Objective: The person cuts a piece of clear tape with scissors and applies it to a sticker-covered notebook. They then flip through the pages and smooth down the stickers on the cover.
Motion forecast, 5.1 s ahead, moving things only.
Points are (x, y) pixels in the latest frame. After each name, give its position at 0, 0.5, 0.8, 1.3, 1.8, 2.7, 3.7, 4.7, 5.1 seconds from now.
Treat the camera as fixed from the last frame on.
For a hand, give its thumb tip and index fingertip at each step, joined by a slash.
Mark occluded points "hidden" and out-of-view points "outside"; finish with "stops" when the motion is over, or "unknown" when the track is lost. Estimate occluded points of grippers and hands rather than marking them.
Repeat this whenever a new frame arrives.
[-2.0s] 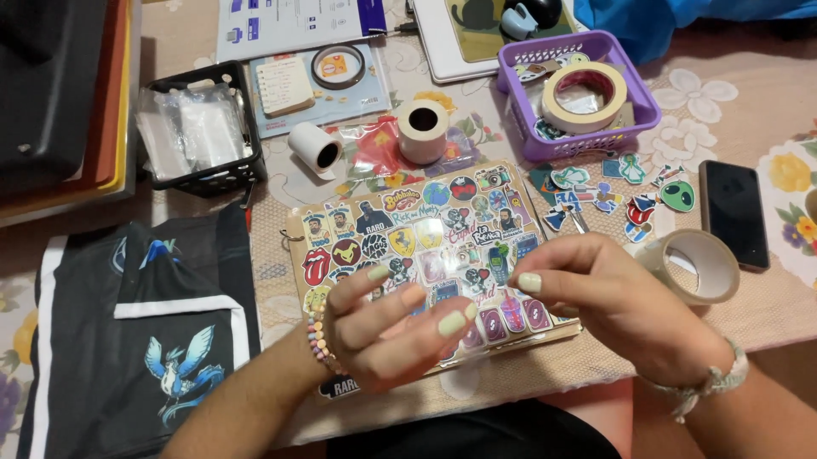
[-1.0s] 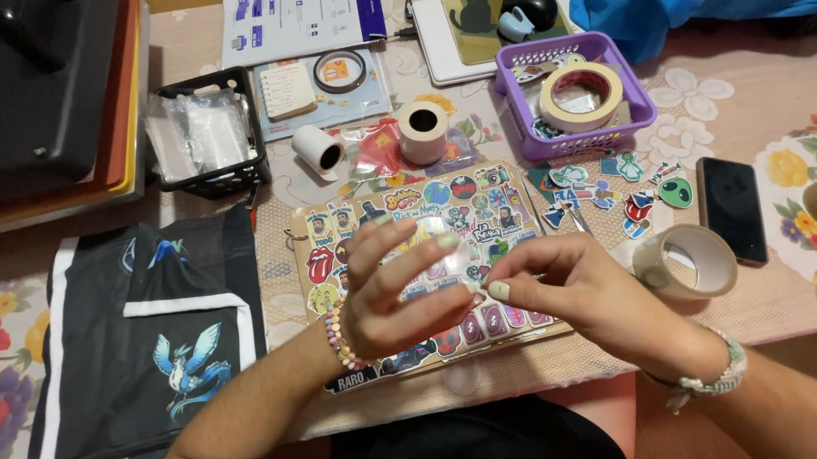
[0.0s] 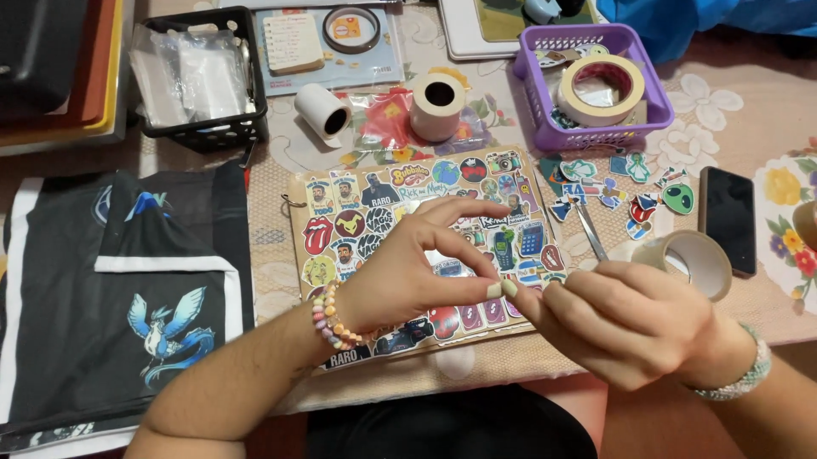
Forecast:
red lips sticker: (551, 258) (551, 258) (556, 260) (587, 305) (545, 386) (541, 350) (557, 254) (556, 264) (552, 265)
left hand: (501, 290)/(499, 282) (489, 278)/(500, 270) (491, 254)/(498, 245) (523, 299)/(531, 274) (520, 369)/(535, 367) (524, 343)/(525, 337) (498, 263)/(502, 231) (491, 251)/(493, 226) (491, 251)/(493, 226)
right hand: (530, 293)/(521, 290) (557, 305)/(568, 273) (555, 264)/(573, 224) (597, 310)/(643, 304) (561, 384)/(582, 366) (568, 354)/(542, 326) (567, 249)/(563, 241) (565, 258)/(558, 253) (554, 264)/(563, 250)

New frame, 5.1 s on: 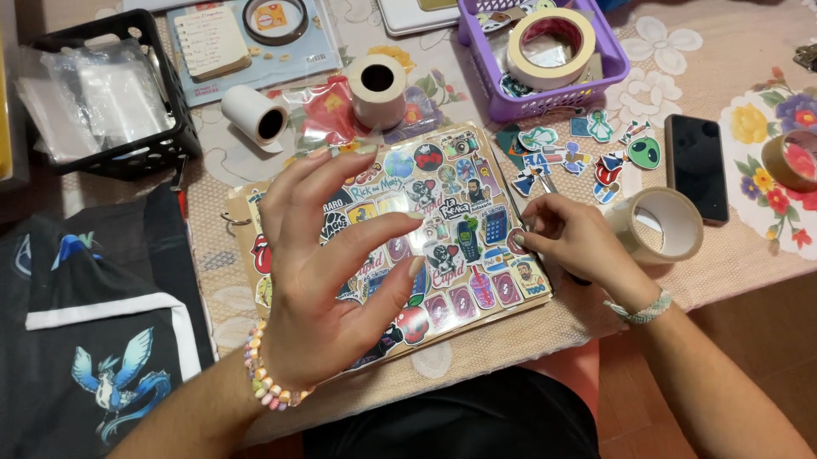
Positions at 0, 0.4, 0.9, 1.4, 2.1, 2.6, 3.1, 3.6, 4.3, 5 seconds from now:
sticker-covered ring-bound notebook: (393, 249) (393, 249) (393, 249) (393, 249) (393, 249) (398, 258) (403, 271) (381, 249) (381, 258) (322, 270)
left hand: (417, 251)/(413, 224) (299, 252)/(290, 216) (231, 315)/(272, 251) (277, 290)/(320, 221) (462, 332)/(473, 294) (462, 329)/(473, 306) (394, 281)/(397, 268) outside outside/(19, 458) outside
right hand: (518, 238)/(526, 222) (515, 239)/(525, 209) (371, 270)/(372, 213) (380, 231)/(375, 202) (634, 231)/(674, 150) (649, 252)/(690, 184) (634, 258)/(691, 183) (530, 284)/(554, 218) (234, 227)/(206, 184) (201, 171)/(161, 110)

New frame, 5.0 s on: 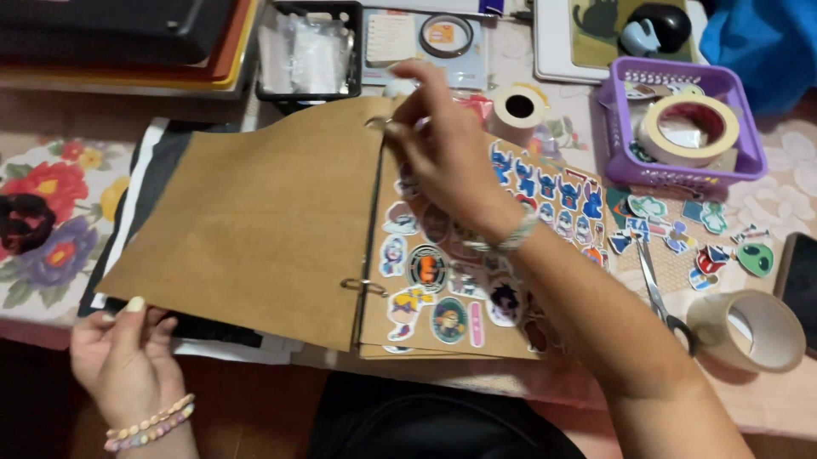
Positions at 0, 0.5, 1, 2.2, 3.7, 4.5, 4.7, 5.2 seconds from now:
sticker-covered ring-bound notebook: (428, 242) (616, 253) (506, 274) (457, 254) (510, 241) (494, 236) stops
left hand: (140, 303)/(111, 318) (359, 275)/(354, 272) (541, 222)/(572, 164) (557, 295)/(598, 308) (396, 177)/(398, 150) (393, 192)/(393, 160) (404, 224)/(404, 149) (408, 226)/(402, 143)
right hand: (391, 127)/(396, 73) outside outside (557, 140)/(638, 63) (629, 236)/(673, 196) (441, 180)/(448, 126) (438, 182)/(449, 130) (426, 186)/(438, 140)

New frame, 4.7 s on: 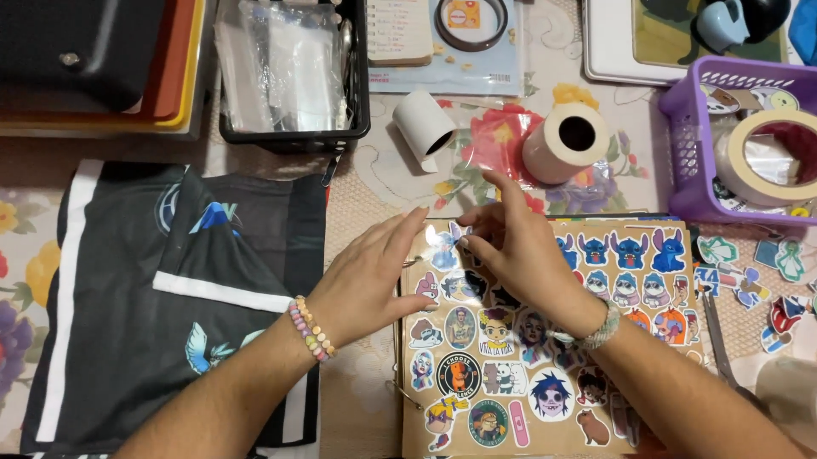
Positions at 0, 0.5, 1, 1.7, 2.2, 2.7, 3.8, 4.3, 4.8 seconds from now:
blue Stitch sticker: (490, 247) (490, 247) (490, 247) (490, 247) (490, 247) (490, 247) (470, 249) (464, 246) (461, 248)
left hand: (429, 302)/(426, 207) (434, 303)/(423, 198) (434, 301)/(420, 197) (434, 301)/(417, 199) (432, 303)/(430, 215) (434, 302)/(443, 253) (431, 303)/(448, 268) stops
right hand: (469, 243)/(483, 173) (454, 249)/(466, 182) (459, 249)/(464, 188) (447, 249)/(465, 179) (446, 244)/(464, 180) (490, 206)/(515, 149) (479, 247)/(484, 191) (471, 241)/(484, 190) (472, 245)/(484, 192)

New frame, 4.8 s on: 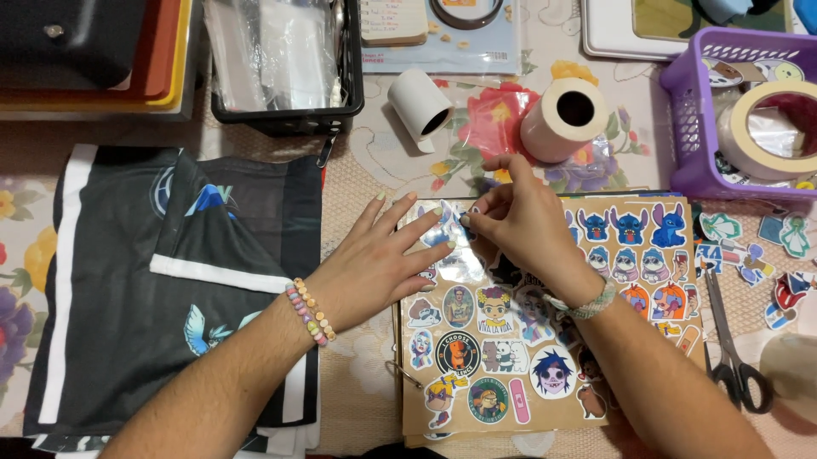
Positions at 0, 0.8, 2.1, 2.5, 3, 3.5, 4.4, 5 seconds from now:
blue Stitch sticker: hidden (527, 227) (527, 227) (527, 227) (527, 227) (523, 224) (491, 222) (495, 221)
left hand: (433, 285)/(448, 249) (432, 287)/(446, 237) (450, 297)/(466, 250) (450, 298)/(466, 250) (447, 299)/(465, 249) stops
right hand: (473, 224)/(484, 170) (542, 240)/(542, 174) (548, 213)/(579, 164) (593, 217)/(616, 172) (543, 238)/(570, 183) (534, 225)/(565, 168) (499, 222)/(530, 172) (501, 233)/(526, 172)

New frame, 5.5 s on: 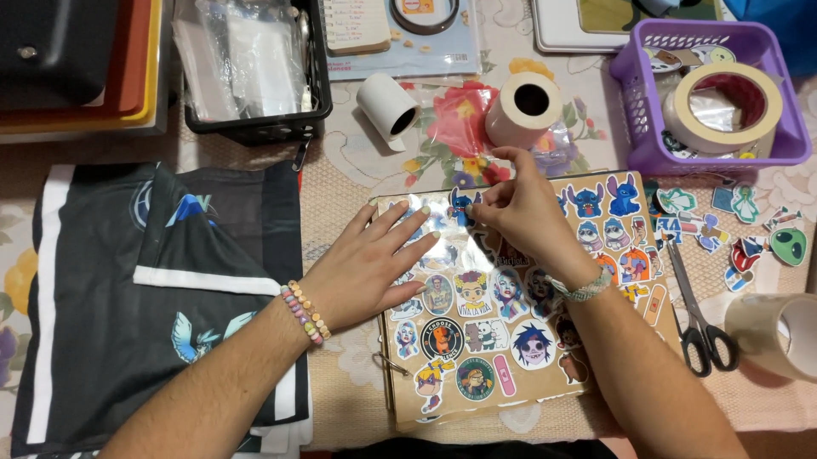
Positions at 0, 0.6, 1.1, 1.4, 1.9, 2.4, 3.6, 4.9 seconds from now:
blue Stitch sticker: (530, 208) (530, 208) (530, 208) (530, 208) (527, 207) (521, 208) (484, 212) hidden
left hand: (423, 286)/(435, 238) (424, 285)/(437, 237) (426, 285)/(439, 237) (426, 286)/(439, 237) (428, 286)/(440, 238) (424, 286)/(437, 235) (480, 263)/(463, 205) (496, 291)/(504, 237)
right hand: (469, 216)/(491, 158) (476, 218)/(496, 156) (479, 189)/(526, 130) (572, 187)/(628, 122) (538, 219)/(558, 147) (530, 220)/(551, 149) (495, 210)/(515, 145) (565, 224)/(577, 161)

